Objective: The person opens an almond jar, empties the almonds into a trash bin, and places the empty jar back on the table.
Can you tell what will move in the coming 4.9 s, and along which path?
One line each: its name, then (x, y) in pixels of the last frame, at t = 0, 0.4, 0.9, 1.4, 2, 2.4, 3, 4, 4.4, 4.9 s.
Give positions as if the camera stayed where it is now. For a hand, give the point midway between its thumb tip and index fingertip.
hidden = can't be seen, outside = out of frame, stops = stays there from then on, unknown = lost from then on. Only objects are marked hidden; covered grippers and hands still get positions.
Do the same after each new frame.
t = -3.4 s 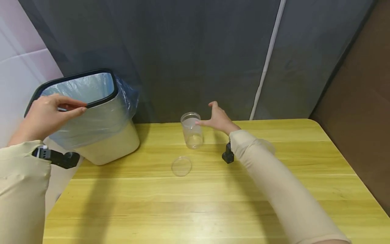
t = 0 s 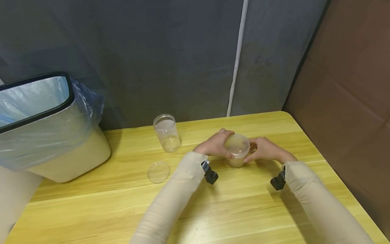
short clear plastic almond jar: (237, 154) (239, 150) (239, 138) (238, 137) (241, 137) (239, 137) (240, 138) stops
clear round almond jar lid: (237, 144) (234, 143) (228, 135) (226, 135) (228, 135) (226, 136) (227, 138) (226, 139) (223, 139) (217, 142)
left hand: (225, 144) (227, 143) (224, 137) (220, 133) (220, 132) (221, 134) (217, 129) (221, 136) (221, 139) (213, 141)
right hand: (233, 153) (232, 150) (228, 141) (227, 139) (229, 138) (229, 138) (228, 140) (228, 140) (227, 142) (230, 142)

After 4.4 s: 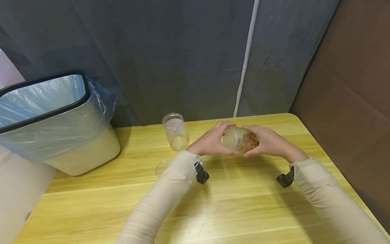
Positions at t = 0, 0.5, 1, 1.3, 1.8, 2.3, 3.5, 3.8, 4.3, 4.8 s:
short clear plastic almond jar: (244, 140) (245, 141) (245, 143) (245, 144) (245, 146) (245, 146) (242, 129) (236, 121) (220, 113) (205, 104)
clear round almond jar lid: (230, 138) (223, 141) (219, 157) (218, 160) (215, 162) stops
left hand: (228, 139) (220, 140) (213, 154) (211, 157) (205, 161) (203, 163) (193, 153) (182, 148) (163, 139) (134, 130)
right hand: (234, 141) (237, 141) (239, 143) (239, 144) (238, 146) (239, 146) (235, 129) (229, 122) (214, 114) (198, 105)

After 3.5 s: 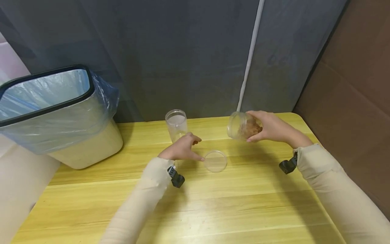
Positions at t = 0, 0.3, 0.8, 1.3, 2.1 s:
short clear plastic almond jar: (244, 127) (238, 119) (223, 111) (208, 101) (173, 85)
left hand: (195, 150) (185, 145) (166, 136) (137, 125) (93, 115)
right hand: (238, 127) (232, 120) (217, 112) (202, 102) (168, 88)

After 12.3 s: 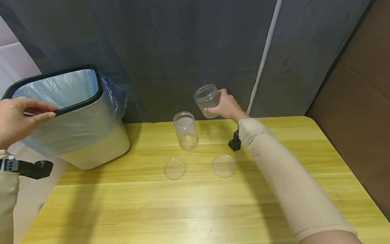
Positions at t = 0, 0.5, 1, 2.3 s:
short clear plastic almond jar: hidden (215, 118) (219, 127) (224, 133)

